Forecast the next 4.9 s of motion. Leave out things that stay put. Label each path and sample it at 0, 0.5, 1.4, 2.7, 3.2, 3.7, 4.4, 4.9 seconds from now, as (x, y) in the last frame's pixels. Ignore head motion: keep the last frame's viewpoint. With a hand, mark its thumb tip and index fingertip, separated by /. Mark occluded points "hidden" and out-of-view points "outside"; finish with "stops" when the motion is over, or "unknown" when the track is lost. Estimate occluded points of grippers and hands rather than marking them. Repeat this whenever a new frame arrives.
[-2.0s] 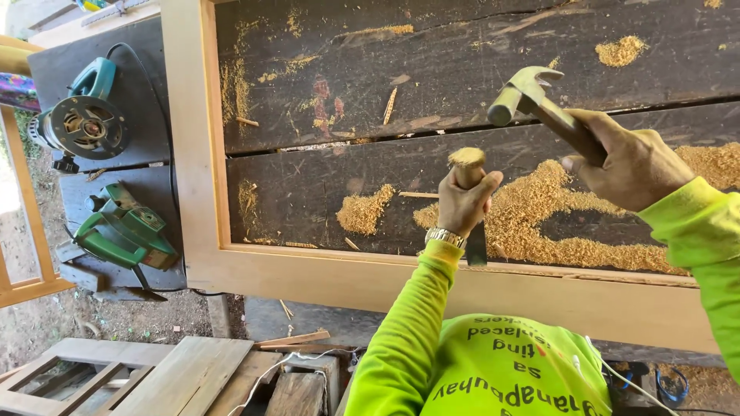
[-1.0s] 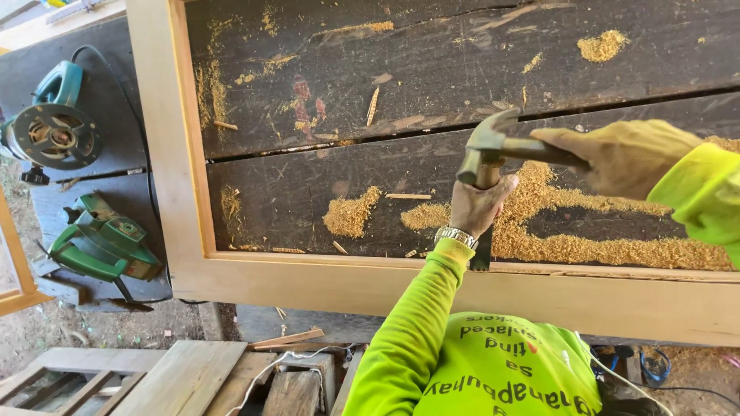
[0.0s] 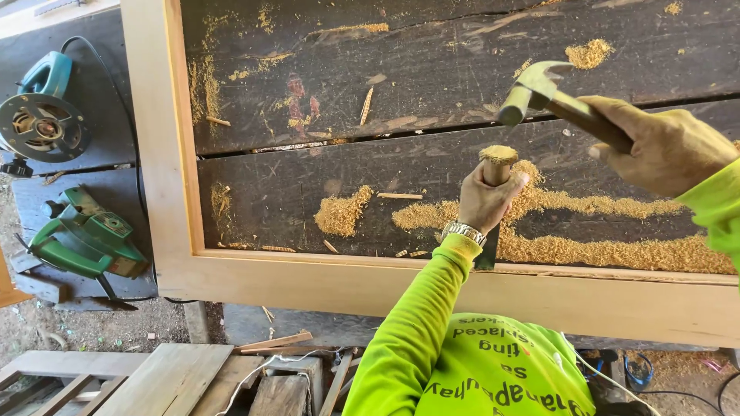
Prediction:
claw hammer: (569, 109) (535, 156) (596, 102) (589, 127) (558, 167) (625, 183) (578, 249) (561, 255)
wooden-handled chisel: (491, 208) (491, 213) (501, 209) (509, 215) (507, 218) (458, 244) (413, 234) (388, 292)
left hand: (526, 176)/(510, 176) (528, 180)/(511, 180) (537, 177)/(523, 173) (549, 184)/(530, 181) (545, 189)/(531, 180) (500, 250)/(498, 225) (452, 219)/(438, 206) (417, 272)/(403, 269)
right hand: (596, 152)/(583, 103) (577, 159)/(555, 123) (610, 148)/(610, 88) (614, 166)/(605, 111) (593, 188)/(573, 151) (609, 228)/(630, 203) (572, 283)/(591, 277) (562, 289)/(577, 284)

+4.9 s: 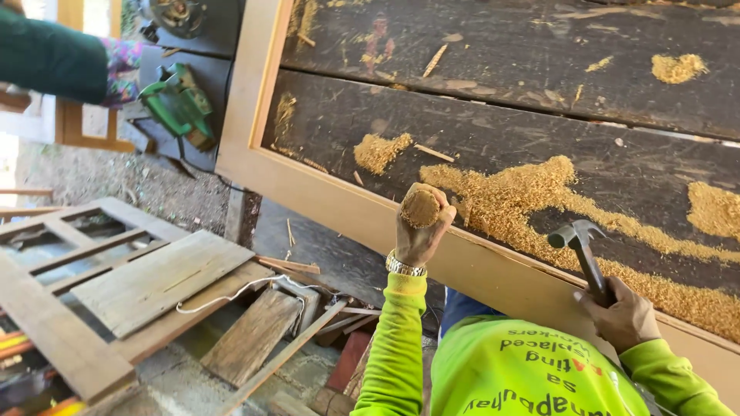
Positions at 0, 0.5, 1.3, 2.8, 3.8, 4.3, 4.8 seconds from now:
claw hammer: (589, 265) (597, 254) (611, 248) (473, 243) (474, 240) (521, 228) (518, 236)
wooden-handled chisel: (422, 217) (413, 225) (418, 225) (423, 236) (425, 240) (422, 227) (429, 224)
left hand: (455, 208)/(443, 202) (444, 206)/(429, 203) (447, 209)/(440, 208) (457, 229)/(442, 205) (437, 225)/(436, 209) (447, 208)/(440, 212) (456, 210)/(450, 213)
right hand: (578, 296)/(594, 298) (586, 289)/(604, 289) (597, 286)/(612, 279) (516, 271)/(505, 244) (516, 263)/(516, 251) (551, 262)/(567, 256) (549, 268)/(563, 257)

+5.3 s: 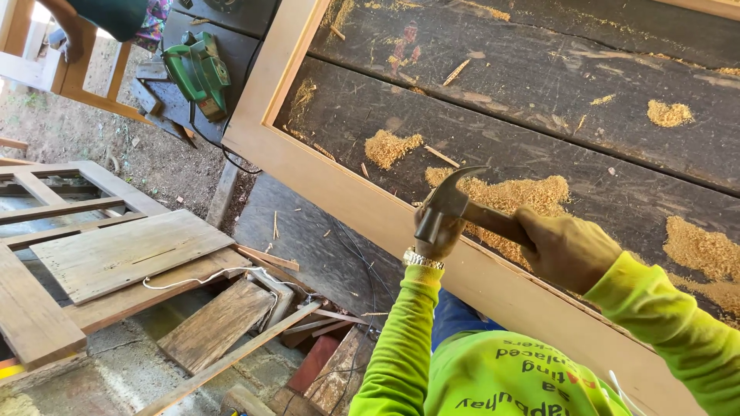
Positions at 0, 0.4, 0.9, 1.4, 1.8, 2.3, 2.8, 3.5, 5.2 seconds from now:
claw hammer: (483, 217) (484, 226) (504, 214) (518, 216) (548, 208) (496, 221) (505, 219) (542, 222) (544, 232)
wooden-handled chisel: (436, 225) (434, 228) (421, 214) (439, 215) (444, 216) (436, 226) (420, 213) (442, 225) (441, 212)
left hand: (468, 218)/(460, 208) (434, 213)/(447, 205) (421, 199)/(427, 193) (466, 215)/(455, 197) (443, 203)/(458, 199) (452, 215)/(458, 212) (448, 205)/(434, 198) (473, 211)/(462, 209) (442, 197)/(451, 194)
right hand: (524, 240)/(525, 226) (519, 241)/(520, 229) (534, 243)/(541, 234) (544, 246)/(556, 238) (545, 232)/(562, 217) (535, 242)/(535, 232) (538, 247)/(543, 240) (563, 255)/(579, 245) (563, 270)/(575, 263)

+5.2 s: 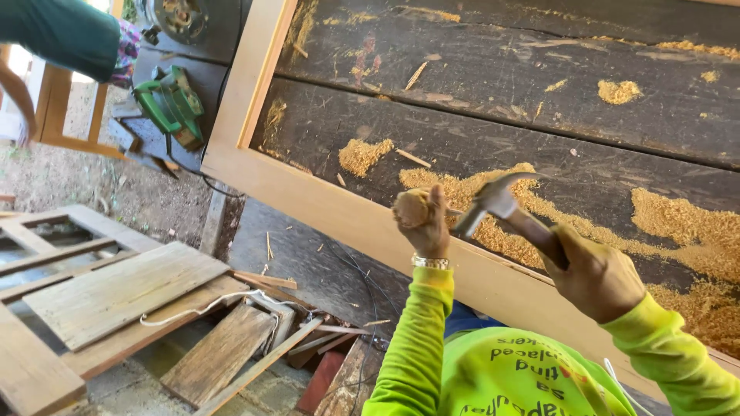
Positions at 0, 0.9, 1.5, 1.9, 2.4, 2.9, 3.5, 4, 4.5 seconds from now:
claw hammer: (524, 222) (557, 340) (564, 330) (567, 325) (661, 285) (658, 275) (651, 240) (621, 136) (597, 169)
wooden-handled chisel: (422, 213) (367, 253) (373, 252) (379, 238) (519, 200) (531, 201) (529, 206) (524, 210) (524, 212)
left hand: (421, 197)/(430, 194) (383, 245)/(371, 242) (390, 241)/(377, 240) (406, 231)/(398, 236) (552, 182)/(541, 181) (570, 183)/(548, 167) (568, 190)/(546, 179) (563, 193)/(542, 184) (560, 194)/(541, 190)
right hand: (546, 258)/(557, 249) (608, 355)/(629, 359) (565, 353)/(592, 358) (566, 348)/(594, 357) (647, 321)/(666, 321) (643, 305)/(667, 302) (637, 271)/(664, 266) (627, 184)/(636, 152) (617, 187)/(613, 155)

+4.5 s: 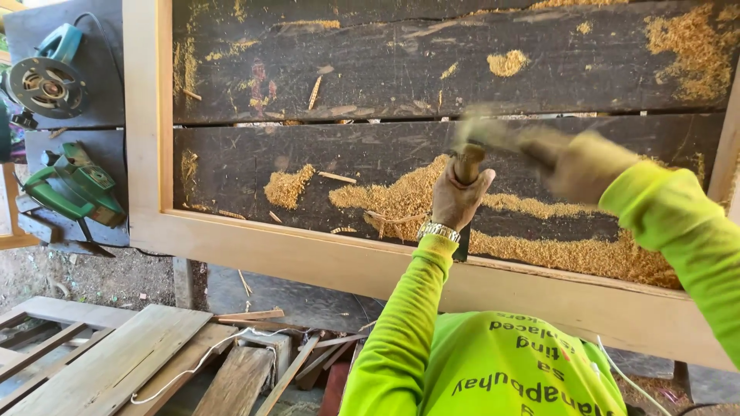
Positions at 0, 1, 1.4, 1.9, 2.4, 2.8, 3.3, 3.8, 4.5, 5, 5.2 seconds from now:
claw hammer: (515, 142) (539, 82) (495, 142) (505, 133) (506, 135) (493, 156) (493, 143) (492, 153) (499, 131) (489, 141) (484, 150)
wooden-handled chisel: (465, 201) (453, 200) (453, 201) (449, 200) (453, 202) (454, 205) (452, 203) stops
left hand: (493, 173)/(475, 172) (483, 172)/(464, 167) (482, 175)/(467, 169) (476, 171)/(464, 169) (482, 176)/(467, 174) (482, 179)/(470, 174) (478, 175)/(465, 170) (481, 176)/(468, 177) (480, 177)/(465, 173) (477, 173)/(464, 167) (476, 172)/(463, 170)
right hand: (541, 156)/(526, 122) (547, 130)/(552, 80) (524, 170)/(509, 130) (530, 166)/(517, 125) (530, 168)/(516, 125) (519, 179)/(504, 145) (522, 169)/(505, 134) (525, 180)/(506, 143) (521, 164)/(511, 124) (515, 174)/(499, 138) (520, 173)/(499, 133)

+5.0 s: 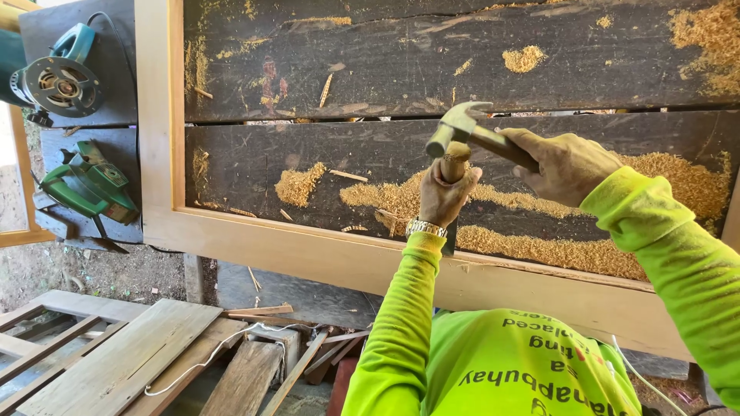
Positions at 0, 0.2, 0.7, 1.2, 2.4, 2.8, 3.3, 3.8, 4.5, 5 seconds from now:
claw hammer: (491, 140) (486, 149) (503, 137) (563, 130) (566, 156) (598, 131) (622, 128) (642, 106) (580, 161) (626, 128)
wooden-handled chisel: (451, 201) (449, 204) (446, 198) (496, 201) (508, 207) (503, 191) (523, 200) (524, 205) (521, 212) (524, 200)
left hand: (479, 172)/(466, 165) (478, 171)/(465, 169) (472, 163)/(460, 165) (528, 170)/(511, 170) (544, 179)/(526, 172) (538, 162)/(521, 160) (562, 173)/(544, 169) (563, 178)/(543, 171) (560, 184)/(544, 181) (560, 168)/(541, 168)
right hand: (518, 173)/(501, 137) (522, 172)/(502, 132) (528, 174)/(514, 132) (574, 170)/(576, 124) (599, 172)/(580, 143) (614, 175)/(615, 130) (634, 173)/(640, 121) (645, 155)/(660, 99) (607, 189)/(595, 151) (636, 174)/(644, 126)

